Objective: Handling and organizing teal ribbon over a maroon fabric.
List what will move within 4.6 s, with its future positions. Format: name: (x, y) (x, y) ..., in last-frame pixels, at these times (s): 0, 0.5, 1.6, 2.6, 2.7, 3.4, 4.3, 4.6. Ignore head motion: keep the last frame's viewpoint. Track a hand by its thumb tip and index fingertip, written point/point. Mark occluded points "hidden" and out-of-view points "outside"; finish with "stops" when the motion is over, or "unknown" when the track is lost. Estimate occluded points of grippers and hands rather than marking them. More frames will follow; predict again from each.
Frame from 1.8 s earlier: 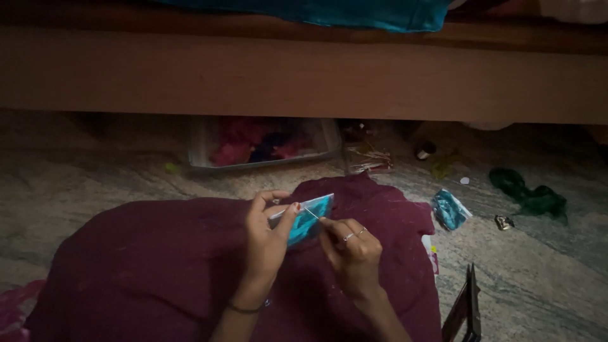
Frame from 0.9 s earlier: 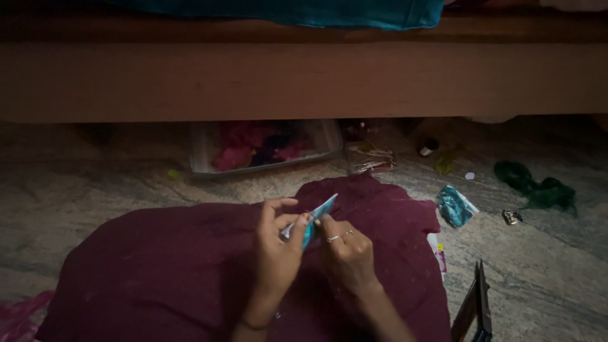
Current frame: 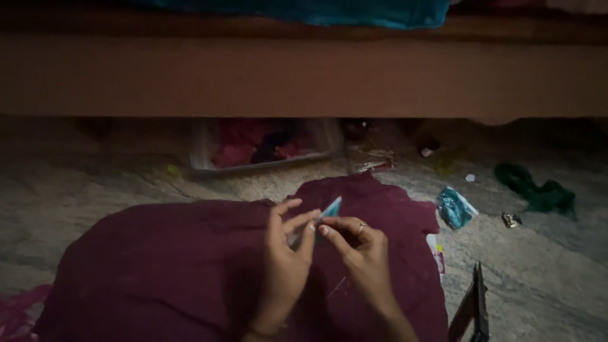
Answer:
teal silk thread bundle: (323, 217) (314, 213) (309, 222) (292, 230) (291, 229) (291, 223) (288, 249) (293, 249)
small clear plastic packet: (323, 215) (312, 211) (307, 221) (292, 227) (292, 225) (292, 219) (290, 244) (295, 243)
left hand: (312, 223)/(299, 200) (305, 242)/(302, 233) (293, 239)/(294, 233) (299, 220)/(300, 219) (299, 219)/(300, 215) (299, 213)/(302, 212) (305, 247)/(306, 237) (307, 237)/(307, 237)
right hand: (327, 231)/(324, 219) (350, 235)/(349, 232) (316, 208)/(313, 207) (314, 212)/(322, 213) (313, 208)/(312, 209) (317, 215)/(321, 200) (317, 241)/(315, 240) (319, 235)/(315, 235)

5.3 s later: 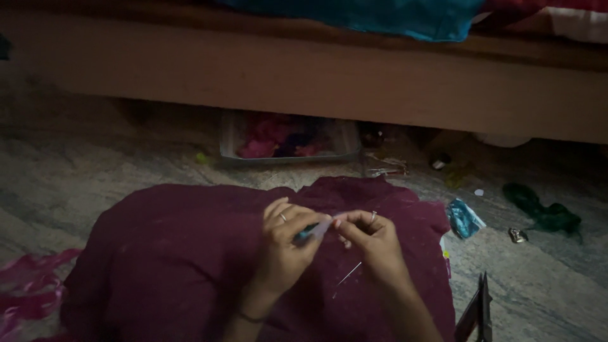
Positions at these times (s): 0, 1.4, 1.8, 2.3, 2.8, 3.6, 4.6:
teal silk thread bundle: (307, 234) (319, 228) (330, 230) (320, 260) (315, 272) hidden (290, 281)
small clear plastic packet: (315, 230) (323, 225) (332, 227) (319, 251) (314, 261) (301, 275) (285, 279)
left hand: (326, 224)/(326, 218) (324, 238)/(316, 234) (323, 241)/(320, 238) (316, 247)/(320, 246) (308, 253)/(313, 256) (300, 286)/(299, 285) (283, 280)/(277, 272)
right hand: (340, 224)/(335, 223) (326, 238)/(333, 244) (331, 238)/(337, 245) (328, 242)/(327, 244) (319, 250)/(317, 255) (316, 277)/(317, 263) (309, 196)/(311, 191)

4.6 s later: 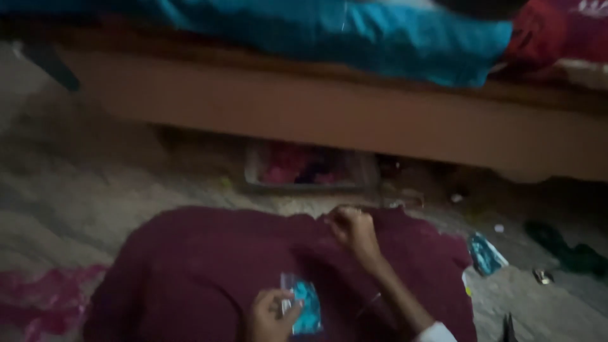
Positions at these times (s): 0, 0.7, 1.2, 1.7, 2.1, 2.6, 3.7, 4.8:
teal silk thread bundle: (305, 306) (354, 270) (359, 273) (340, 298) (325, 317) (313, 287) (361, 281) (360, 270)
small clear plastic packet: (300, 304) (339, 270) (353, 275) (355, 309) (361, 247) hidden hidden hidden
left hand: (298, 305)/(293, 295) (303, 270)/(307, 256) (315, 279)/(322, 274) unknown
right hand: (329, 221)/(331, 216) (372, 268)/(369, 267) (383, 271)/(381, 265) (389, 290)/(385, 282) (379, 225)/(374, 224) (359, 221)/(352, 218) (375, 271)/(373, 260) (381, 279)/(380, 261)

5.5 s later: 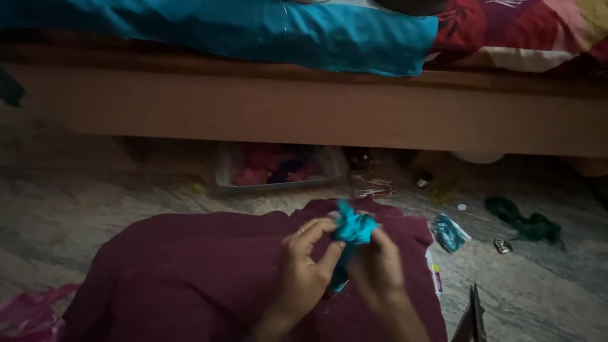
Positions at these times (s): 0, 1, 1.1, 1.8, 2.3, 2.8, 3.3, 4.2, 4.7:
teal silk thread bundle: (351, 233) (200, 284) (205, 285) (293, 232) (290, 257) (297, 257) (298, 247) (295, 252) (303, 256)
left hand: (339, 239)/(341, 231) (88, 325)/(91, 306) (80, 310)/(81, 290) (235, 255)/(237, 247) (294, 236)/(299, 237) (295, 235)/(298, 238) (291, 230)/(295, 234) (334, 263)/(334, 249) (337, 270)/(341, 247)
right hand: (371, 224)/(353, 220) (309, 263)/(310, 258) (307, 257)/(308, 254) (364, 220)/(365, 216) (312, 280)/(299, 253) (318, 286)/(304, 261) (333, 257)/(332, 248) (351, 268)/(346, 259) (362, 264)/(362, 253)

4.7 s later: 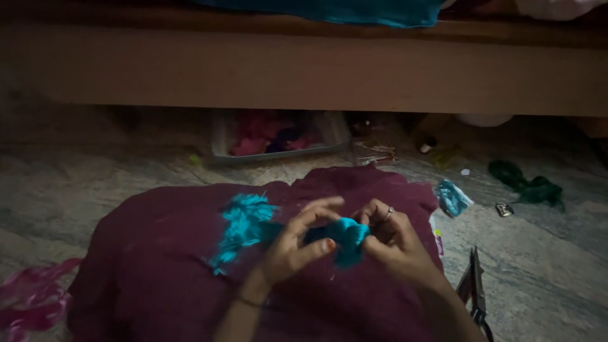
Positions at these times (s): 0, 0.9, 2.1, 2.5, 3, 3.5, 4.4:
teal silk thread bundle: (299, 235) (320, 220) (383, 221) (382, 230) (376, 226) (369, 231) (361, 234)
large black-handled scissors: (478, 294) (478, 294) (478, 294) (478, 294) (478, 294) (500, 285) (588, 316)
left hand: (337, 249)/(340, 225) (335, 221)/(338, 211) (362, 231)/(354, 213) (347, 223)/(345, 218) (335, 222)/(334, 219) (326, 237)/(323, 232) (317, 238)/(311, 226)
right hand: (363, 242)/(363, 230) (376, 215)/(367, 201) (509, 196)/(496, 195) (471, 228)/(467, 223) (367, 306)/(368, 300) (496, 304)/(496, 294) (453, 239)/(447, 224)

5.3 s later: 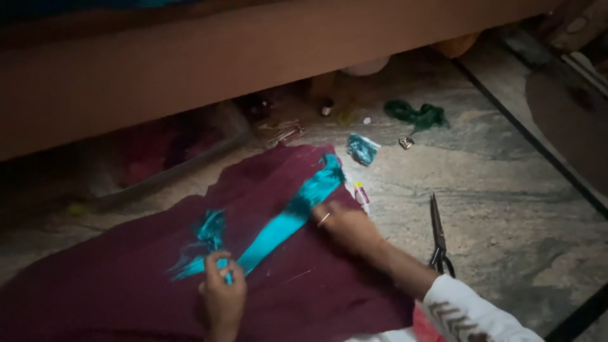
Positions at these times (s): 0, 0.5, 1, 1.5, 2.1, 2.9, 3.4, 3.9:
brown comb: hidden (349, 162) (325, 181) (322, 178) (319, 174) (333, 166) (323, 169) (335, 150)
left hand: (234, 262)/(223, 255) (230, 276)/(225, 269) (224, 285)/(219, 279) (223, 288)/(220, 283) (230, 285)/(226, 283) (236, 284)/(232, 284) stops
right hand: (334, 215)/(326, 202) (358, 187)/(356, 180) (348, 195)/(341, 184) (337, 192)/(330, 182) (329, 202)/(326, 198) (341, 194)/(339, 183) (341, 194)/(333, 180) (344, 179)/(339, 167)

